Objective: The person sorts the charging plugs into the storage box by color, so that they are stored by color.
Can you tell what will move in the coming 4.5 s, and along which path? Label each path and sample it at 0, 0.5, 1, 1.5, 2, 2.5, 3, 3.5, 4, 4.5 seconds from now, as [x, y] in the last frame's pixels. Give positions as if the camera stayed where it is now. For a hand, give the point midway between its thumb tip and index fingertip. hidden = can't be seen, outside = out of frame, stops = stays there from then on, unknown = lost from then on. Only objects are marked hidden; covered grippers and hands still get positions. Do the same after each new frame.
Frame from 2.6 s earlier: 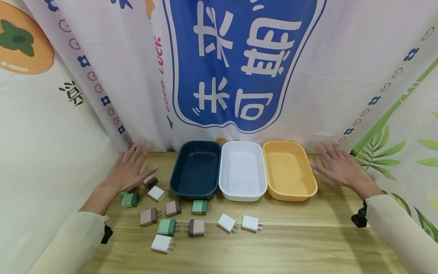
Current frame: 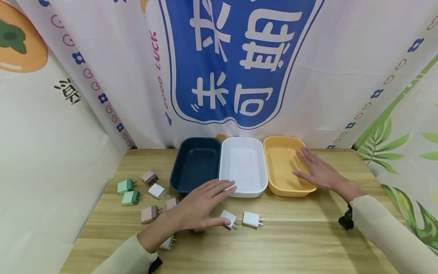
white charging plug: [251, 219] [251, 219] [251, 219] [251, 219] [251, 219] [252, 220] [252, 220] [254, 221] [258, 213] [259, 196]
left hand: [228, 203] [237, 215] [242, 217] [244, 216] [246, 217] [247, 220] [247, 220] [250, 221] [255, 214] [255, 197]

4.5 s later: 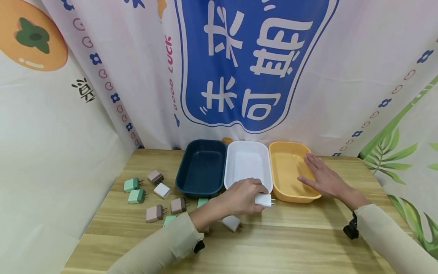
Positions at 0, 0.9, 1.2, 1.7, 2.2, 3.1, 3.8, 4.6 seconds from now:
white charging plug: [264, 199] [269, 178] [272, 173] [276, 167] [281, 161] [282, 158] [279, 168] [279, 168]
left hand: [260, 201] [265, 179] [269, 174] [272, 168] [277, 163] [278, 159] [276, 157] [273, 159]

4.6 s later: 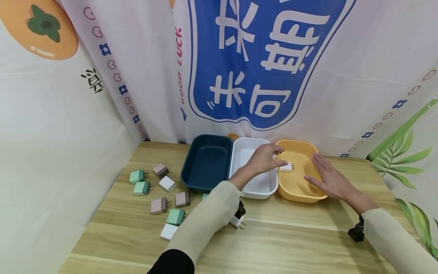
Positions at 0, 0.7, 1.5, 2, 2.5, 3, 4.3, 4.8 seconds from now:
left hand: [280, 157] [276, 163] [263, 169] [259, 175] [253, 183] [246, 194] [233, 213] [231, 217]

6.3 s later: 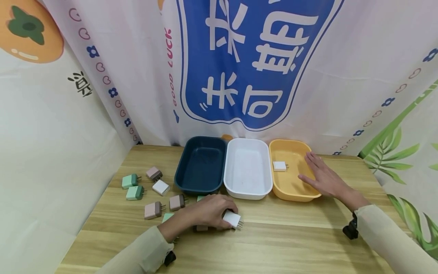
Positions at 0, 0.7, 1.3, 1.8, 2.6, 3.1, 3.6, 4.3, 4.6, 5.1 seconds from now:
white charging plug: [232, 219] [242, 213] [250, 200] [256, 187] [268, 176] [275, 170] [280, 167] [282, 165] [282, 165] [285, 178]
left hand: [229, 220] [240, 215] [248, 203] [254, 189] [265, 178] [272, 172] [276, 168] stops

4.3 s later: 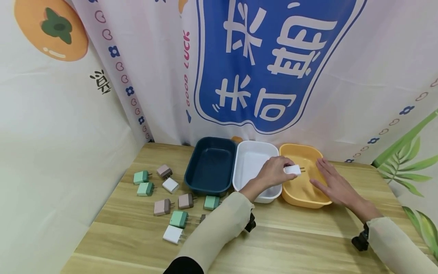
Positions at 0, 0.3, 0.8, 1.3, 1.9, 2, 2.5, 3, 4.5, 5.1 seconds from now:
white charging plug: [292, 170] [293, 170] [295, 182] stops
left hand: [289, 171] [290, 171] [289, 171] [287, 169] [282, 170] [280, 171] [271, 175] [258, 185] [209, 212] [190, 221]

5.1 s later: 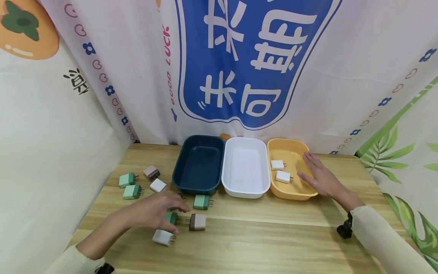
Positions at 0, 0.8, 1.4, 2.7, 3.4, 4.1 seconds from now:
white charging plug: [162, 237] [162, 237] [162, 237] [162, 236] [166, 227] [178, 209]
left hand: [179, 222] [163, 232] [160, 237] [161, 238] [165, 227] [176, 209]

